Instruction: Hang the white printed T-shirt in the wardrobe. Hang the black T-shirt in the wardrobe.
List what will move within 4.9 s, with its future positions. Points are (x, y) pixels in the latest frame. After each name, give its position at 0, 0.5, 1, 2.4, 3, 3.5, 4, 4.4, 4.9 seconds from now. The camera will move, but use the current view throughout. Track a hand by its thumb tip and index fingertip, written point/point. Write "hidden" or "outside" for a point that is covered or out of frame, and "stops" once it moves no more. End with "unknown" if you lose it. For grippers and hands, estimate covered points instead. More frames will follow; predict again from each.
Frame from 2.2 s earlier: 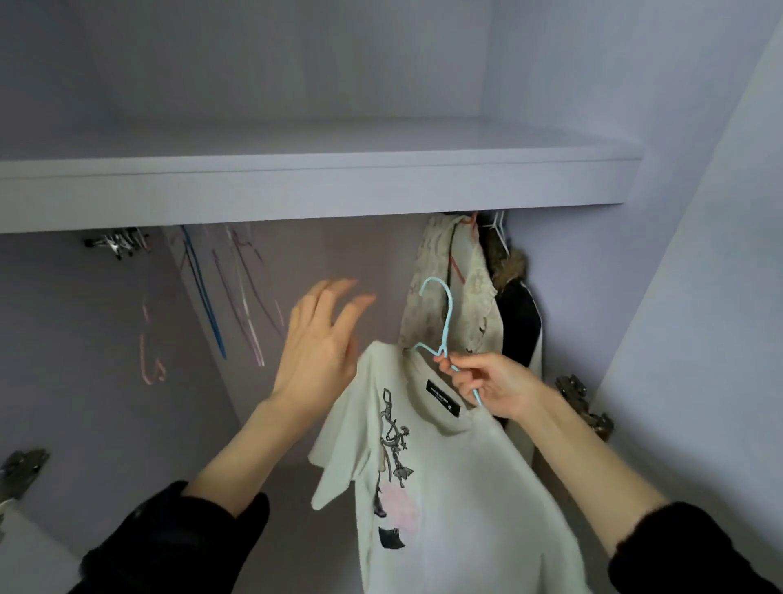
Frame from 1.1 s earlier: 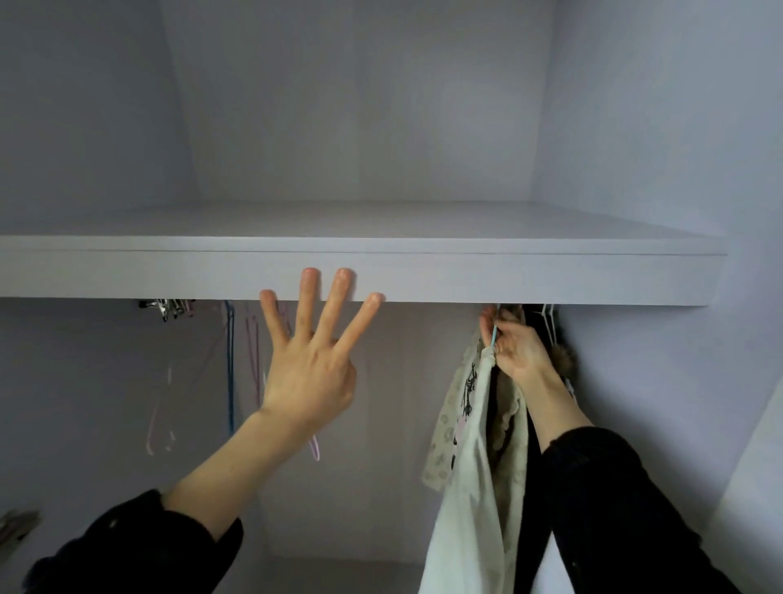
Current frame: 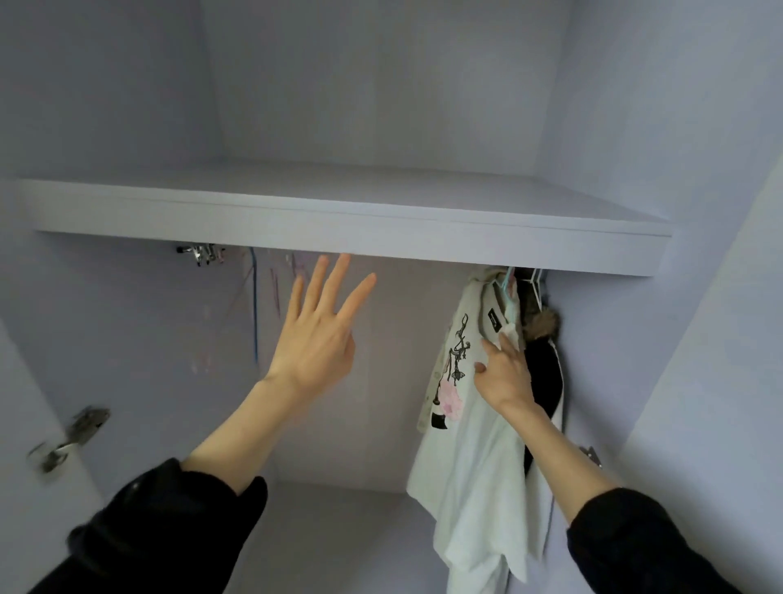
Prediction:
left hand: (336, 330)/(367, 270) outside unknown
right hand: (481, 361)/(484, 336) outside unknown

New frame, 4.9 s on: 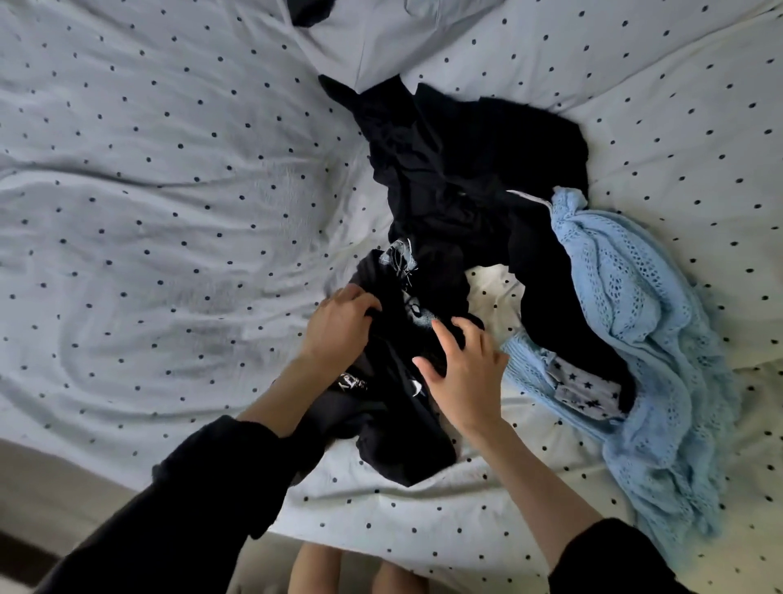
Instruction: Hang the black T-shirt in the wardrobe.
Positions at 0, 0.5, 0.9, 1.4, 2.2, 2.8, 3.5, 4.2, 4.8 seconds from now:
black T-shirt with small logo: (391, 374) (330, 360) outside hidden outside outside outside outside outside
left hand: (363, 307)/(377, 298) (136, 184)/(174, 163) unknown
right hand: (417, 361)/(434, 326) (391, 311)/(405, 298) outside unknown

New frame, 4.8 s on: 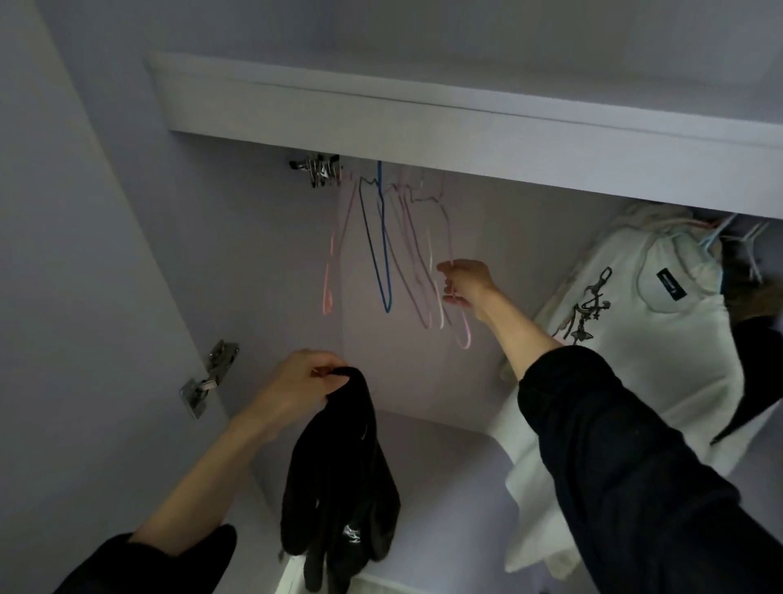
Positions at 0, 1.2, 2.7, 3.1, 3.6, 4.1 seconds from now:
black T-shirt with small logo: (340, 484) (389, 505) (429, 501) (420, 495) (410, 456) (454, 493)
pink hanger: (448, 263) (563, 464) (509, 417) (507, 385) (436, 352) (464, 371)
left hand: (341, 378)/(351, 373) (395, 405)/(399, 409) (469, 383)/(472, 379) (464, 360)/(466, 355) (385, 335)/(398, 332) (419, 350)/(429, 344)
right hand: (446, 272)/(439, 269) (573, 419)/(564, 445) (536, 407)/(532, 399) (445, 508)/(456, 457) (549, 483)/(547, 461) (568, 412)/(567, 409)

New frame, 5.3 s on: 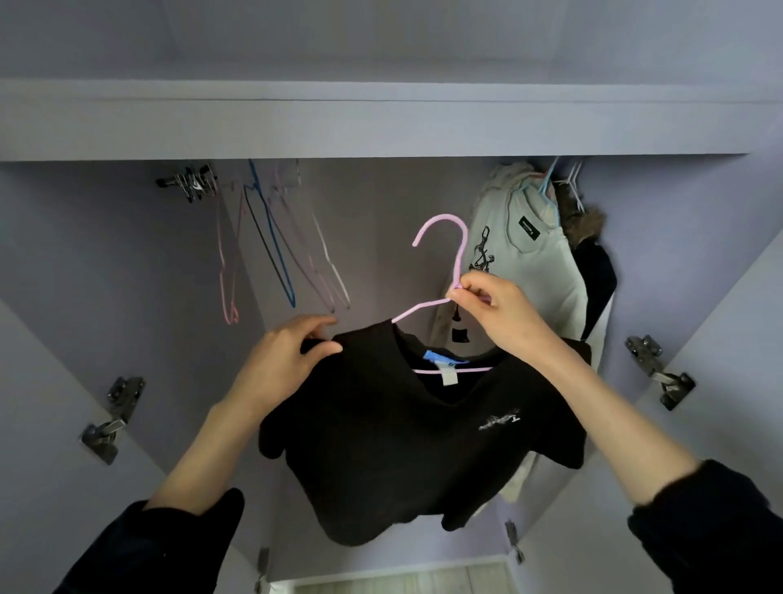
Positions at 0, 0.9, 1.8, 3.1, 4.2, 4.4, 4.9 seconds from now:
black T-shirt with small logo: (410, 435) (437, 441) (524, 494) (495, 319) (523, 334) (523, 334) hidden
pink hanger: (450, 321) (465, 336) (555, 344) (544, 217) (591, 204) (591, 204) hidden
left hand: (338, 345)/(337, 317) (386, 342)/(387, 334) (444, 324)/(456, 306) (433, 205)/(485, 134) (350, 431)/(330, 374) outside unknown
right hand: (447, 293)/(447, 304) (465, 310)/(459, 316) (550, 351)/(521, 341) (524, 208)/(519, 194) (435, 369)/(427, 336) (287, 592)/(268, 550) unknown

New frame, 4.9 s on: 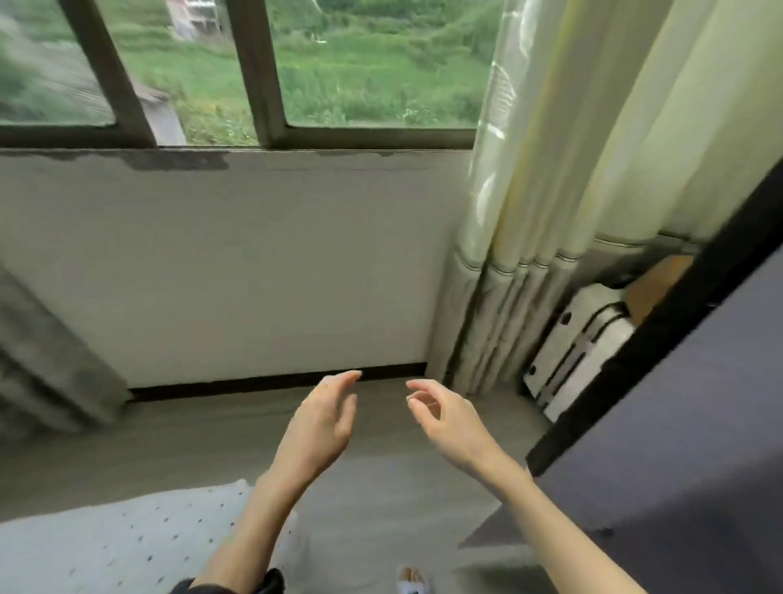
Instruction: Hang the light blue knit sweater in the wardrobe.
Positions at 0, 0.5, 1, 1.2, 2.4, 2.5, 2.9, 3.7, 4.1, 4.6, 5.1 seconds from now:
left hand: (352, 395)/(359, 370) (173, 314)/(170, 298) outside outside outside outside outside outside outside outside outside
right hand: (408, 401)/(402, 385) (223, 272)/(212, 272) outside outside outside outside outside outside outside outside outside

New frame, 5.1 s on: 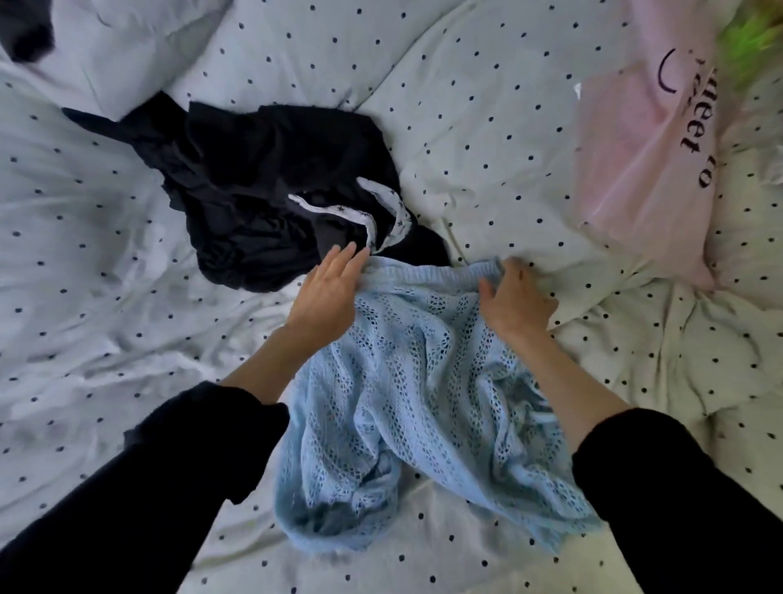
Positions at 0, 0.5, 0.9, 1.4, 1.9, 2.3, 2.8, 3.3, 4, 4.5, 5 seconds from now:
light blue knit sweater: (422, 392) (411, 414) (235, 434) hidden hidden hidden hidden hidden outside outside outside
left hand: (342, 286)/(360, 243) (283, 338)/(266, 342) outside unknown
right hand: (487, 278)/(506, 266) (479, 288)/(487, 285) outside unknown

